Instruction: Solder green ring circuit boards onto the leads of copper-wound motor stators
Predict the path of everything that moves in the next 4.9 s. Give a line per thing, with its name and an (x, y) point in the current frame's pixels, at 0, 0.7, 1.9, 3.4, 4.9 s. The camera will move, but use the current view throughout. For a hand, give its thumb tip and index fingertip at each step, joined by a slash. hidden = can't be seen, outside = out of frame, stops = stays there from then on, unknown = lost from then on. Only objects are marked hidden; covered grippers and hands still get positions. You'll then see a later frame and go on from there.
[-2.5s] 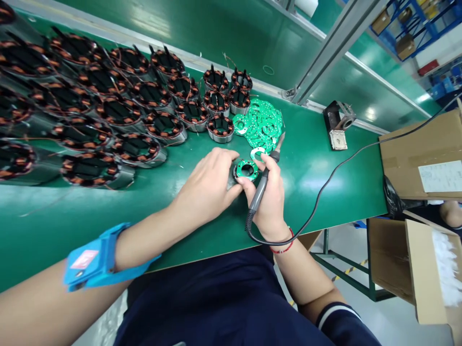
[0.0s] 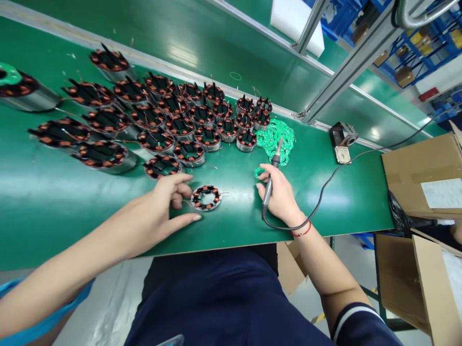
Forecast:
soldering iron: (271, 180) (288, 192) (296, 198) (279, 186) (283, 189)
copper-wound stator: (206, 199) (233, 186) (241, 175) (254, 186) (258, 190)
green ring circuit board: (259, 173) (261, 175) (261, 175) (264, 191) (258, 188)
left hand: (198, 208)/(193, 183) (237, 194)/(237, 184) (247, 184)/(245, 165) (250, 188)/(252, 179) (261, 192)/(266, 186)
right hand: (259, 187)/(256, 168) (276, 188)/(273, 174) (282, 191)/(281, 187) (251, 194)/(267, 167) (267, 192)/(273, 172)

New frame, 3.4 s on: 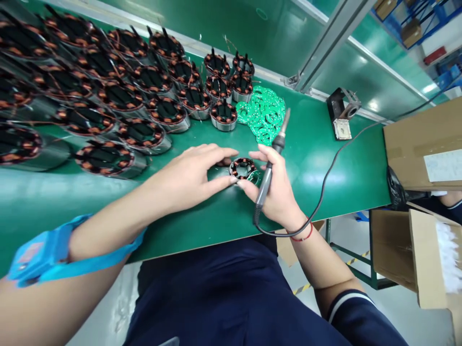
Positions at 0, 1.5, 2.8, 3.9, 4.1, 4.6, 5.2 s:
soldering iron: (270, 169) (276, 173) (264, 161) (294, 190) (293, 190) (258, 167) (259, 164)
green ring circuit board: (253, 177) (246, 174) (243, 166) (243, 166) stops
left hand: (236, 174)/(239, 163) (249, 178)/(255, 170) (229, 163)/(217, 144) (228, 157)/(222, 164) (228, 157)/(222, 164) (227, 159)/(226, 163) (237, 163)/(234, 167)
right hand: (237, 181)/(254, 147) (258, 177)/(261, 153) (234, 177)/(243, 148) (278, 183)/(266, 179) (277, 184)/(264, 180) (243, 177)/(237, 147) (231, 181)/(235, 149)

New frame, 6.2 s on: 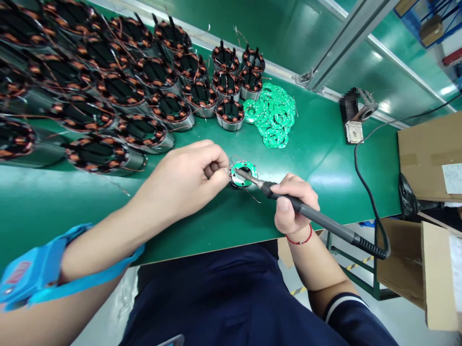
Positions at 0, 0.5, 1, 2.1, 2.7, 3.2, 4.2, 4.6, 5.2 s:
soldering iron: (300, 207) (286, 182) (274, 168) (293, 191) (300, 210) (298, 207) (273, 178) (267, 193) (268, 181)
left hand: (222, 169)/(221, 177) (223, 169)/(221, 175) (238, 169)/(232, 170) (228, 163)/(225, 169) (227, 161)/(224, 167) (229, 162)/(224, 167) (246, 185)/(243, 157) (247, 180)/(249, 158) (245, 182)/(245, 161)
right hand: (278, 200)/(268, 192) (274, 187)/(275, 158) (246, 179)/(256, 141) (274, 190)/(273, 162) (277, 199)/(263, 188) (280, 198)/(264, 190) (249, 178)/(263, 148) (254, 182)/(258, 162) (245, 179)/(255, 152)

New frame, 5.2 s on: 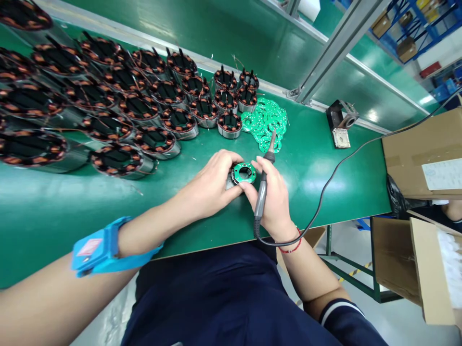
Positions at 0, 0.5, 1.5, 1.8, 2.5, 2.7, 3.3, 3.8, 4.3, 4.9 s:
soldering iron: (264, 182) (261, 184) (277, 187) (266, 191) (266, 157) (261, 167) (267, 169) (291, 192) (288, 193) (273, 186)
copper-wound stator: (242, 175) (243, 172) (73, 239) hidden hidden hidden hidden hidden hidden hidden
green ring circuit board: (244, 173) (246, 170) (63, 239) hidden hidden hidden hidden hidden hidden hidden
copper-wound stator: (42, 152) (42, 152) (42, 152) (42, 152) (173, 207) (221, 189) (228, 176) (219, 166) stops
green ring circuit board: hidden hidden hidden hidden (256, 155) (251, 170) (247, 168) stops
left hand: (243, 183)/(243, 165) (241, 179)/(241, 166) (118, 226)/(118, 208) unknown
right hand: (243, 180)/(252, 156) (246, 178)/(253, 159) (262, 182)/(268, 165) (254, 184)/(251, 169) (258, 163)/(254, 143) (252, 175)/(248, 154) (254, 169)/(252, 150) (273, 185)/(269, 181) (268, 185)/(262, 181) (261, 182)/(255, 169)

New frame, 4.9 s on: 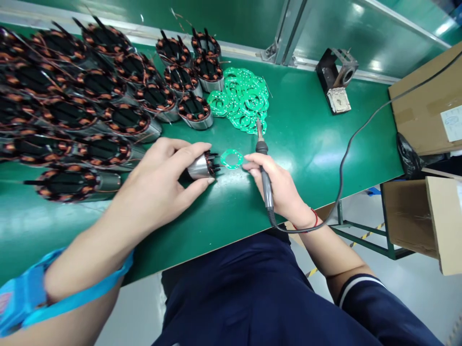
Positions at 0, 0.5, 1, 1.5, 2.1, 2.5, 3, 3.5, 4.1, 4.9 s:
soldering iron: (265, 173) (270, 164) (266, 178) (245, 161) (263, 175) (267, 175) (245, 159) (245, 184) (277, 195) (261, 165)
copper-wound stator: (202, 165) (221, 176) (226, 178) (231, 169) (235, 176) (235, 175) (229, 169) (219, 175) (223, 173) (233, 163)
green ring circuit board: (232, 159) (230, 160) (250, 179) (234, 165) (236, 174) (235, 173) (229, 166) (220, 171) (225, 170) (236, 159)
left hand: (211, 172)/(209, 146) (227, 186)/(226, 162) (209, 177)/(229, 161) (228, 175)/(233, 162) (243, 180)/(243, 165) (239, 177)/(244, 160) (209, 174)/(208, 178) (210, 163)/(208, 169) (210, 162)/(207, 167) (225, 175)/(221, 178)
right hand: (251, 172)/(240, 158) (238, 155)/(238, 131) (237, 192)/(244, 157) (228, 170)/(219, 145) (252, 177)/(243, 153) (249, 177)/(246, 157) (230, 175)/(214, 148) (227, 178)/(209, 162) (251, 191)/(238, 188) (234, 174)/(240, 136)

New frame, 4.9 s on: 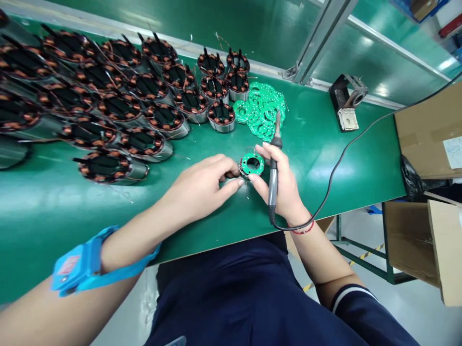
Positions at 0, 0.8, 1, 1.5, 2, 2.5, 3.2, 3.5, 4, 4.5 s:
soldering iron: (274, 171) (271, 187) (292, 196) (287, 193) (265, 170) (263, 176) (294, 199) (293, 203) (269, 174) (261, 195)
copper-wound stator: (250, 166) (240, 176) (241, 176) (242, 176) (248, 169) (242, 174) stops
green ring circuit board: (252, 163) (240, 173) (242, 173) (242, 173) (249, 166) (244, 172) stops
left hand: (239, 177)/(234, 179) (222, 165)/(221, 172) (221, 165)/(221, 171) (220, 165)/(220, 171) (233, 169)/(228, 168) (235, 166)/(233, 170) (225, 164)/(223, 170) (223, 164)/(222, 169) (226, 165)/(224, 166) (245, 182)/(248, 162)
right hand: (248, 176)/(259, 143) (253, 182)/(246, 155) (273, 187)/(263, 169) (267, 187)/(259, 167) (244, 179)/(247, 141) (238, 188)/(238, 153) (276, 191)/(261, 178) (271, 194)/(256, 186) (241, 181)/(253, 148) (251, 182)/(251, 163)

